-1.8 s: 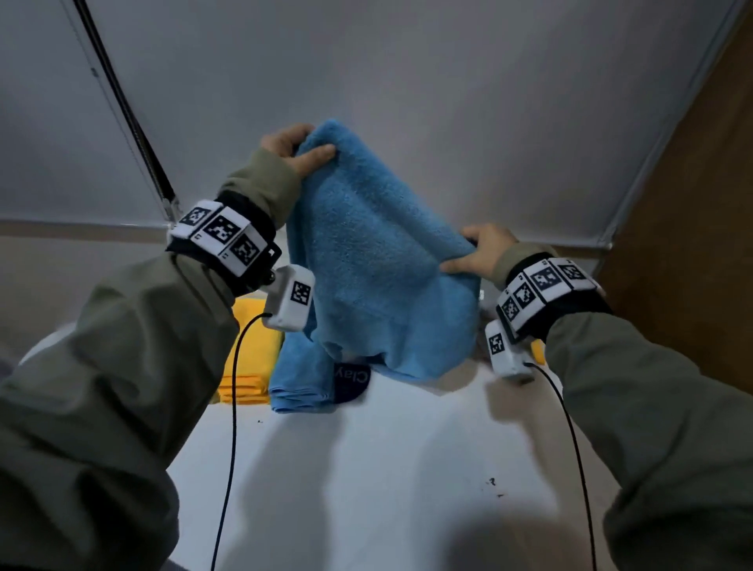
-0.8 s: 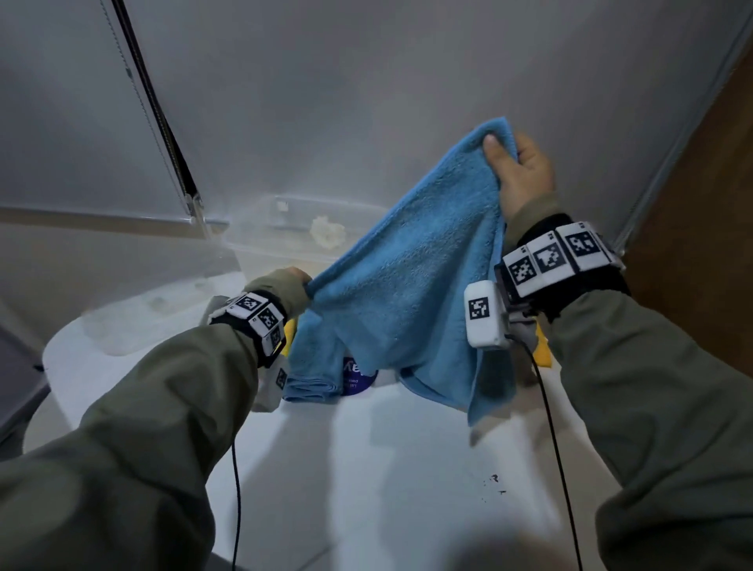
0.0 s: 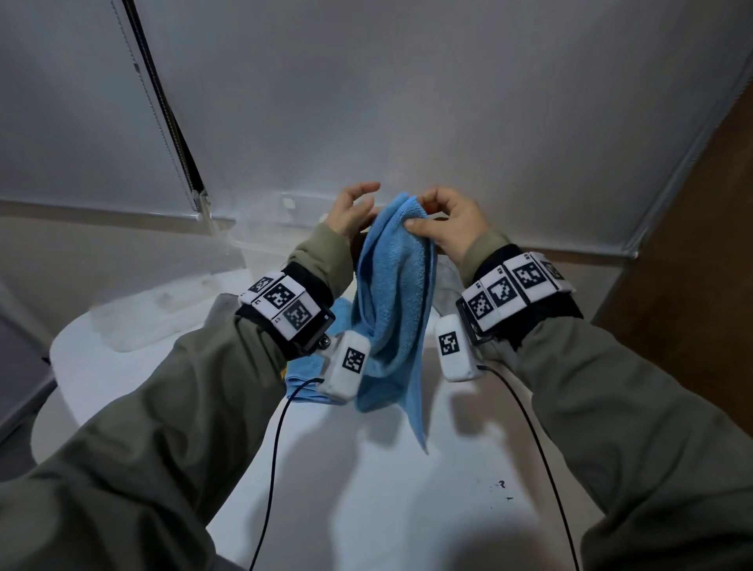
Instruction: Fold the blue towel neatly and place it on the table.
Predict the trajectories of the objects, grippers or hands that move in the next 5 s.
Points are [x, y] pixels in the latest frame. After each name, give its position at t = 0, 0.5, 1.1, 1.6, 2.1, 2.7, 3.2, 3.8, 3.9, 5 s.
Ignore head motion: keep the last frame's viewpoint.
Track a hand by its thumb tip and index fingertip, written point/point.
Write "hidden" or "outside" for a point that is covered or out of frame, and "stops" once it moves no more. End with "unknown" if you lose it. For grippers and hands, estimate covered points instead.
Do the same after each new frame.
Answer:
blue towel: [392, 304] [395, 305] [413, 307] [423, 305] [418, 297] [440, 309] [419, 376] [414, 369] [414, 367] [433, 385]
left hand: [386, 202]/[378, 186] [383, 215]/[384, 193] [409, 262]/[403, 254] [363, 228]/[353, 229] [366, 201]/[367, 199] [383, 280]/[384, 271] [371, 341]/[374, 339] [370, 337]/[374, 337] [377, 333]/[378, 335] [397, 402]/[399, 386]
right hand: [403, 223]/[408, 209] [406, 220]/[407, 209] [431, 199]/[437, 173] [477, 212]/[475, 198] [492, 213]/[488, 206] [504, 278]/[494, 272] [465, 347]/[456, 346] [451, 343]/[442, 346] [452, 337]/[445, 342] [454, 398]/[457, 390]

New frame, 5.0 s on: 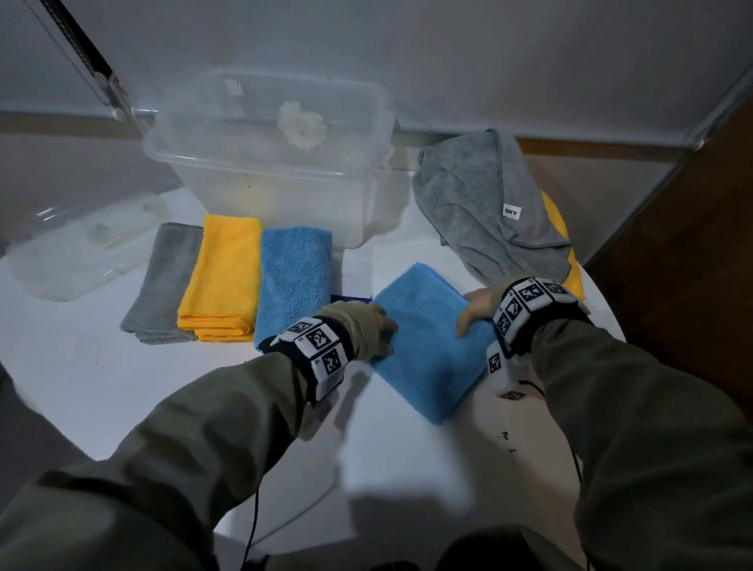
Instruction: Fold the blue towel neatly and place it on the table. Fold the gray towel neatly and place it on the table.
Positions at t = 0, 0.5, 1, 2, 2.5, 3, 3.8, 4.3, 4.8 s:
blue towel: [431, 341] [411, 384] hidden [51, 262] [94, 224] [246, 398] stops
gray towel: [488, 212] [488, 212] [488, 212] [488, 212] [488, 212] [459, 185] [506, 216] [485, 235] [447, 199]
left hand: [388, 349]/[392, 327] [378, 349]/[361, 308] [373, 233]/[360, 246] [282, 291]/[264, 257] [288, 293]/[301, 237] [347, 236]/[349, 231] [498, 202]/[483, 163] [424, 242]/[442, 160] [272, 115]/[279, 97]
right hand: [455, 344]/[459, 328] [435, 345]/[443, 315] [396, 294]/[408, 197] [295, 280]/[321, 252] [296, 278]/[315, 246] [486, 237]/[490, 231] [520, 143]/[524, 131] [566, 33]/outside outside

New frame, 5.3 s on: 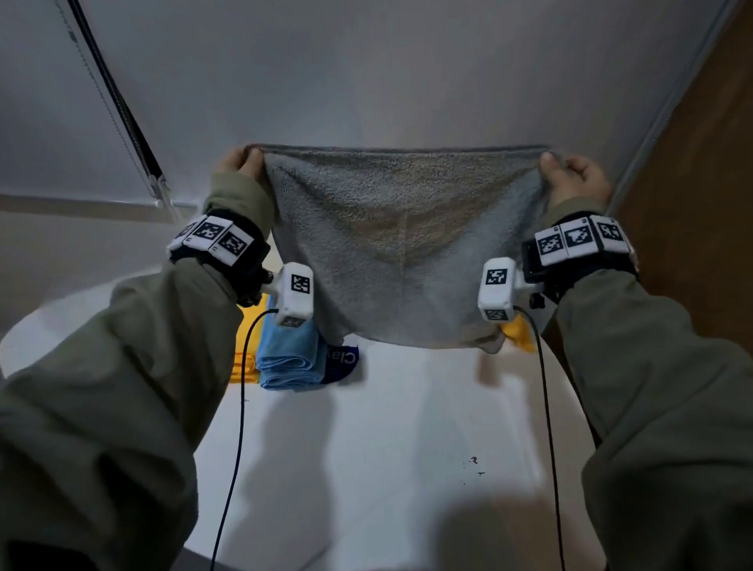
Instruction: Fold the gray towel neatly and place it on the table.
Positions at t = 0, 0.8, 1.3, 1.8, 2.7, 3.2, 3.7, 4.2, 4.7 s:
gray towel: [406, 241] [401, 277] [387, 242] [369, 231] [381, 251] [407, 215] [404, 341] [403, 366] [404, 376]
left hand: [257, 153]/[265, 153] [398, 148]/[398, 134] [390, 137]/[384, 132] [357, 119]/[357, 121] [326, 156]/[328, 158] [352, 128]/[350, 131] [364, 299]/[366, 294] [364, 325]/[357, 317] [382, 349]/[379, 338]
right hand: [544, 159]/[559, 155] [406, 148]/[421, 100] [408, 141]/[416, 134] [379, 238]/[377, 205] [437, 180]/[456, 181] [473, 139]/[489, 146] [443, 297]/[445, 291] [439, 329]/[442, 329] [426, 349]/[428, 341]

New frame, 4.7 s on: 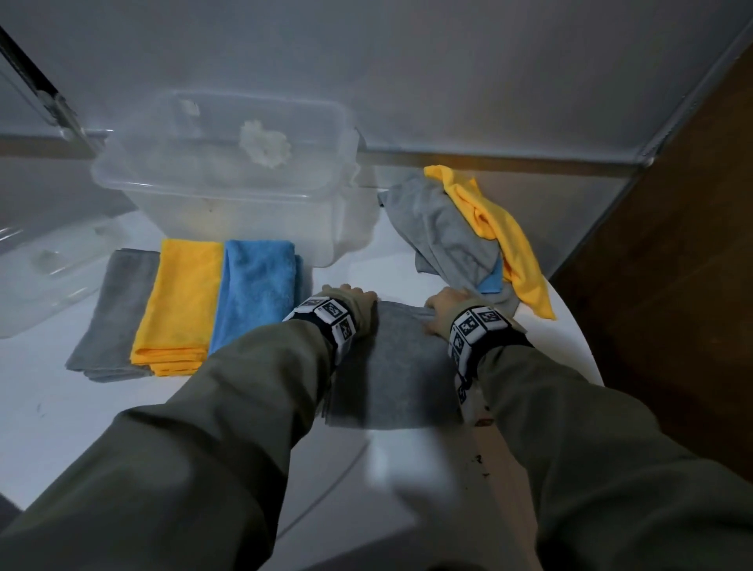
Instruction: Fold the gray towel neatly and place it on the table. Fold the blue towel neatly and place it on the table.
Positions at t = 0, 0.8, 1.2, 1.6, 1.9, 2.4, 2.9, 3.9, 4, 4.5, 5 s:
blue towel: [255, 290] [255, 290] [255, 290] [255, 290] [202, 342] [91, 440] [91, 440] [118, 383] [132, 351] [141, 239] [97, 232]
gray towel: [397, 365] [314, 316] [61, 349] outside outside outside outside [30, 283] [36, 288] [51, 309] outside
left hand: [370, 324]/[367, 308] [317, 233]/[318, 229] [252, 194]/[263, 193] [173, 231]/[164, 183] [44, 166]/[99, 169] [41, 211]/[73, 213] [92, 269]/[101, 248] [116, 287]/[120, 273] [118, 288]/[122, 275] [136, 306]/[123, 269] [61, 151]/[100, 189]
right hand: [424, 323]/[426, 309] [387, 264]/[406, 249] [282, 182]/[293, 162] [161, 182]/[209, 138] [118, 300]/[150, 209] [51, 262]/[106, 221] [107, 304]/[139, 240] [144, 349]/[151, 327] [158, 329]/[165, 318] [193, 235]/[185, 210] [124, 246]/[132, 189]

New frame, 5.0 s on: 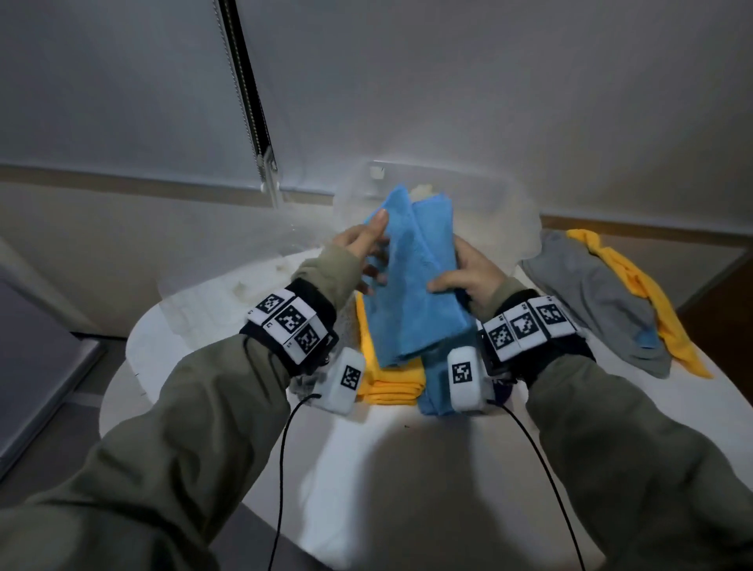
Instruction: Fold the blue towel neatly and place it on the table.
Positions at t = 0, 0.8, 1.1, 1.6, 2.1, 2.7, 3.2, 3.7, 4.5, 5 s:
blue towel: [414, 277] [418, 282] [426, 289] [427, 291] [423, 284] [421, 264] [423, 268] [419, 306] [420, 297] [434, 275]
gray towel: [338, 351] [361, 423] stops
left hand: [383, 213]/[391, 242] [440, 220]/[433, 221] [439, 253]/[427, 202] [450, 250]/[437, 204] [411, 222]/[423, 210] [283, 188]/[293, 204] [291, 197]/[287, 210] [372, 186]/[359, 223] [399, 216]/[410, 199] [363, 214]/[369, 214]
right hand: [425, 289]/[415, 243] [419, 240]/[425, 228] [432, 214]/[437, 226] [448, 211]/[440, 217] [427, 210]/[435, 219] [552, 226]/[549, 227] [564, 223]/[567, 220] [458, 228]/[458, 224] [418, 277]/[416, 247] [462, 207]/[483, 215]

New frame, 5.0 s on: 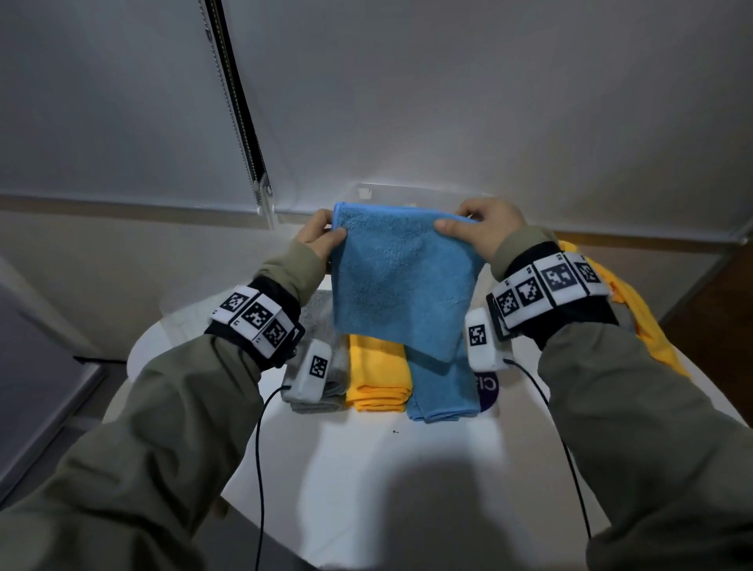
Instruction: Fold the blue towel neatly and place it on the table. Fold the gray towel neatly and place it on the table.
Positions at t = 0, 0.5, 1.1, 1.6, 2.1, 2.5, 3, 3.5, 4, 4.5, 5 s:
blue towel: [402, 278] [413, 287] [408, 246] [439, 343] [461, 354] [495, 313] stops
gray towel: [624, 318] [624, 318] [624, 318] [624, 318] [624, 318] [624, 318] [731, 278] [643, 309] [683, 377] [692, 378] [740, 391]
left hand: [345, 229]/[349, 229] [359, 241]/[356, 237] [379, 212]/[361, 200] [415, 327]/[389, 310] [450, 335]/[451, 317] [570, 327]/[567, 303] [574, 311]/[577, 300] [585, 265]/[589, 247] [573, 249]/[612, 242] [587, 254]/[612, 260] [600, 275]/[608, 271]
right hand: [433, 221]/[451, 226] [443, 245]/[446, 248] [403, 293]/[417, 248] [433, 372]/[447, 366] [491, 360]/[500, 369] [601, 330]/[594, 332] [601, 325]/[595, 331] [595, 353]/[601, 325] [594, 373]/[575, 294] [635, 300]/[627, 272] [658, 257]/[671, 250]

